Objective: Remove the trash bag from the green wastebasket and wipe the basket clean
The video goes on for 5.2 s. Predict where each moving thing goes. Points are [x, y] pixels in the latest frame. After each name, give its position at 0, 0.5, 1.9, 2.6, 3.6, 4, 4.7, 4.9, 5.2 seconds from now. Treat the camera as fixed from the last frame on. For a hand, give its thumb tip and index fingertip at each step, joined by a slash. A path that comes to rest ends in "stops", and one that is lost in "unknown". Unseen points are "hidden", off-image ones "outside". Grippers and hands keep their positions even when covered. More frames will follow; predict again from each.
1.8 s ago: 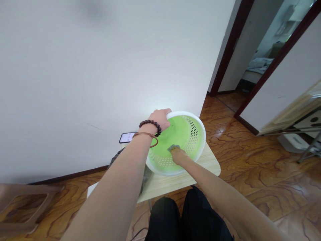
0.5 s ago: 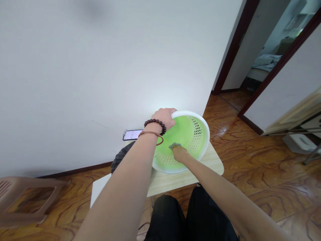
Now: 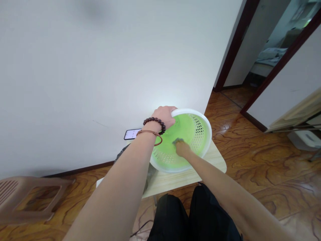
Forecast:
small gray wiping cloth: [178, 141] [178, 141] [184, 144] [187, 138] [178, 140] [185, 136] [166, 144] [188, 132] [167, 144]
left hand: [170, 120]/[178, 114] [170, 120]/[177, 114] [180, 113]/[171, 113] [171, 112]/[172, 108] [179, 118]/[181, 115] stops
right hand: [175, 146]/[173, 144] [176, 147]/[174, 145] [184, 152]/[182, 149] [185, 147]/[185, 145] [179, 147]/[176, 143] [181, 144]/[179, 141] [172, 151]/[167, 147] [187, 143]/[182, 140] [172, 152]/[168, 147]

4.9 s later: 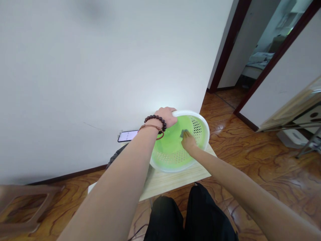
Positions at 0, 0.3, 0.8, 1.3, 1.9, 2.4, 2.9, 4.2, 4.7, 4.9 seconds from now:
small gray wiping cloth: [184, 133] [163, 146] [182, 137] [172, 145] [172, 148] [173, 148] [184, 134] [168, 145] [186, 134] [181, 141]
left hand: [173, 120]/[177, 115] [173, 120]/[177, 114] [173, 118]/[176, 114] [179, 120]/[181, 115] [183, 119]/[180, 117] [182, 118]/[179, 116] [180, 119]/[178, 115] [179, 117]/[178, 115] stops
right hand: [182, 144]/[178, 141] [168, 153]/[163, 148] [183, 144]/[180, 140] [173, 153]/[168, 146] [174, 157]/[170, 150] [177, 156]/[172, 150] [182, 142]/[180, 138] [172, 149]/[168, 143] [186, 143]/[186, 140] [182, 148]/[180, 146]

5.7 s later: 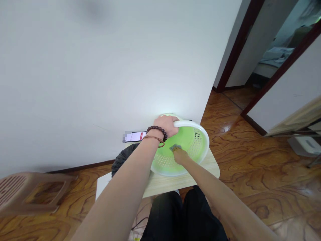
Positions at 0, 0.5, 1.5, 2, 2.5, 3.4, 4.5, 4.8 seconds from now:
small gray wiping cloth: [175, 147] [174, 151] [173, 149] [181, 140] [163, 150] [185, 142] [181, 144] [180, 145]
left hand: [177, 127]/[179, 123] [174, 127]/[177, 122] [176, 130]/[179, 125] [175, 130]/[179, 125] [178, 129]/[179, 125] [168, 122]/[177, 112] [170, 125]/[175, 120] [172, 126]/[176, 119]
right hand: [176, 155]/[173, 150] [175, 158]/[172, 152] [173, 156]/[171, 151] [180, 148]/[177, 145] [170, 155]/[164, 150] [184, 149]/[183, 147] unknown

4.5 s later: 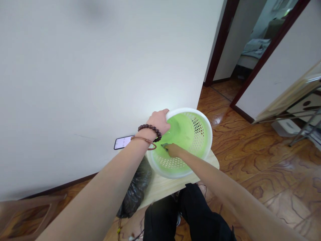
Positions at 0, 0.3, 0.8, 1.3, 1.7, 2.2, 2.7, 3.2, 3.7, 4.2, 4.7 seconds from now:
green wastebasket with white rim: [180, 142] [180, 143] [182, 143] [183, 143] [182, 143] [182, 143] [182, 145] [183, 144] [184, 144] [184, 145] [179, 150]
small gray wiping cloth: [178, 143] [177, 143] [187, 137] [184, 132] [181, 133] [185, 133] [184, 143] [165, 151] [161, 151] [164, 152] [170, 152]
left hand: [165, 125]/[170, 118] [168, 125]/[171, 117] [168, 125]/[171, 117] [169, 126]/[172, 118] [170, 125]/[173, 118] [170, 125]/[173, 117] [171, 126]/[173, 119] [170, 126]/[173, 118] [168, 127]/[171, 118] [167, 129]/[169, 119] [170, 126]/[162, 118]

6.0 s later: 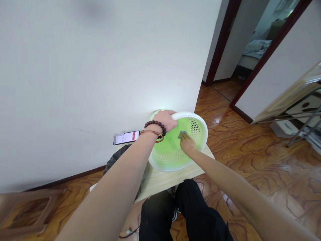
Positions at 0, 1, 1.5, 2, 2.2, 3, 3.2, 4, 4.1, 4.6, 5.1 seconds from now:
small gray wiping cloth: [182, 135] [177, 131] [176, 132] [167, 141] [176, 135] [174, 143] [173, 143] [173, 143] [172, 143] [172, 143] [165, 148]
right hand: [181, 145]/[176, 141] [174, 138]/[171, 136] [173, 137]/[170, 135] [170, 143]/[168, 142] [176, 142]/[173, 141] [176, 150]/[172, 146] [177, 151]/[171, 145] [176, 150]/[171, 146] [176, 150]/[171, 146] [173, 150]/[169, 147] [165, 152]/[161, 149]

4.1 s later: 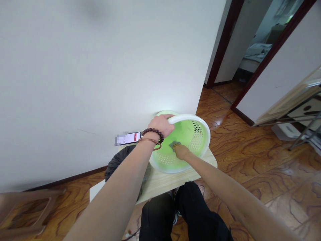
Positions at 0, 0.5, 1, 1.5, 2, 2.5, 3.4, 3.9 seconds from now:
green wastebasket with white rim: [180, 143] [179, 143] [180, 143] [180, 144] [180, 144] [182, 151] [188, 162] [185, 158]
small gray wiping cloth: [174, 145] [173, 144] [166, 149] [167, 149] [166, 148] [178, 154] [182, 163] [181, 160]
left hand: [170, 126]/[175, 118] [171, 126]/[175, 118] [170, 126]/[174, 118] [170, 127]/[174, 118] [170, 127]/[174, 118] [175, 127]/[166, 126] [178, 133]/[163, 131] [168, 129]/[162, 123]
right hand: [177, 152]/[172, 148] [174, 151]/[170, 148] [167, 154]/[162, 150] [168, 153]/[164, 151] [166, 152]/[162, 150] [181, 160]/[179, 160] [186, 169]/[183, 168] [183, 165]/[182, 165]

